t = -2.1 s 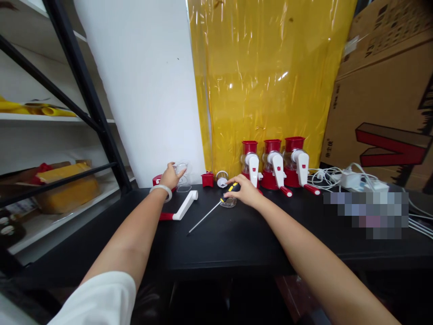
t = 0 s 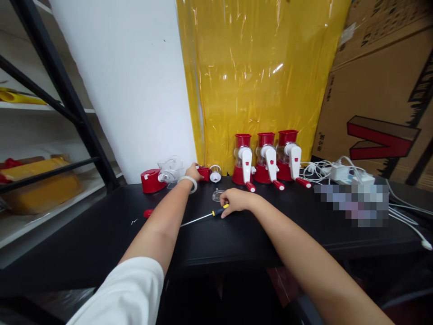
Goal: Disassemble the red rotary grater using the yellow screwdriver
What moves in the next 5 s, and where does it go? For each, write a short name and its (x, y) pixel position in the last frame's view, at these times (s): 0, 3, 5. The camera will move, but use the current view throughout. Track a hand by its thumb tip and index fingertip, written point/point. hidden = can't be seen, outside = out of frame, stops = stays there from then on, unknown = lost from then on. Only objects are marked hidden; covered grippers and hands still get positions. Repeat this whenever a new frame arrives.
small clear plastic cover: (217, 195) (218, 195) (171, 191)
right hand: (222, 220)/(223, 209) (221, 201)/(222, 199) (223, 221)/(222, 207)

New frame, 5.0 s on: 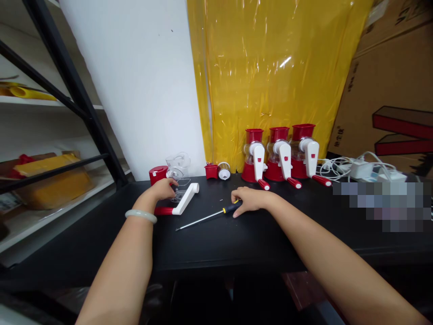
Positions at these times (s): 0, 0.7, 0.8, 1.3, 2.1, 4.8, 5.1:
yellow and black screwdriver: (213, 215) (223, 184) (226, 174) (241, 163) (240, 167) stops
white crank handle with red grip: (185, 199) (186, 201) (185, 202) (189, 186) (192, 175) hidden (183, 171)
left hand: (175, 198)/(178, 189) (197, 186)/(193, 185) (198, 193)/(195, 187) (195, 174)/(192, 171) (196, 171)/(184, 155) unknown
right hand: (234, 219)/(233, 205) (237, 176)/(243, 175) (239, 165)/(247, 167) (260, 157)/(264, 162) (264, 156)/(266, 162) (263, 160)/(265, 163) (260, 162)/(264, 163)

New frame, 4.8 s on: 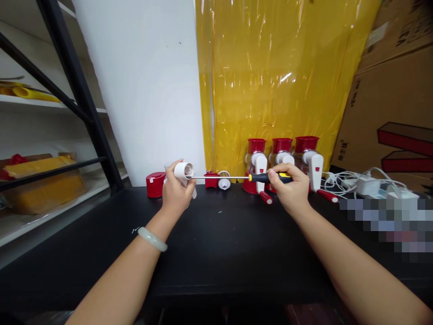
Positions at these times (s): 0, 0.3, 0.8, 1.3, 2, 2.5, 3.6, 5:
white crank handle with red grip: hidden (182, 179) (176, 181) (182, 176) (197, 183) (192, 208) (196, 207) hidden

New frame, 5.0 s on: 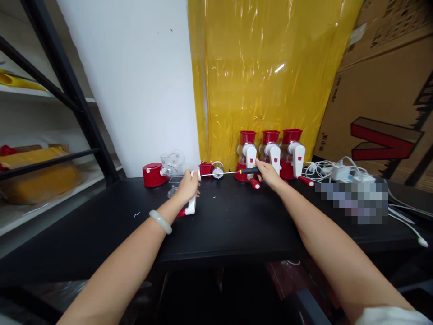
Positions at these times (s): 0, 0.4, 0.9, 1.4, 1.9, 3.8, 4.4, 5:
right hand: (255, 159)/(256, 170) (253, 163)/(254, 169) (255, 166)/(258, 163) (253, 163)/(255, 171) (252, 165)/(254, 163) (256, 159)/(255, 165) (252, 166)/(255, 160) (253, 161)/(253, 165)

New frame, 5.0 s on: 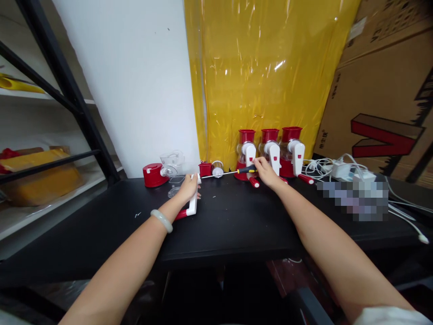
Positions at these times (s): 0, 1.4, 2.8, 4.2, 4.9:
right hand: (252, 159)/(253, 164) (252, 160)/(254, 161) (251, 163)/(252, 160) (251, 168)/(251, 157) (248, 164)/(248, 167)

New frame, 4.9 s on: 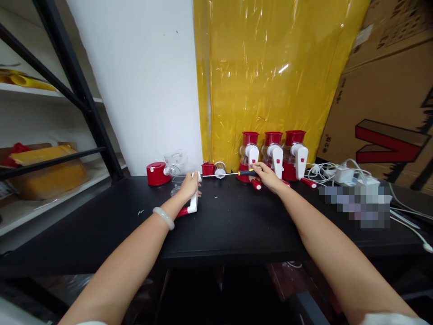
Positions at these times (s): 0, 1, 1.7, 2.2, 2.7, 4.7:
right hand: (251, 166)/(250, 168) (260, 159)/(252, 168) (252, 166)/(253, 162) (257, 162)/(256, 162) unknown

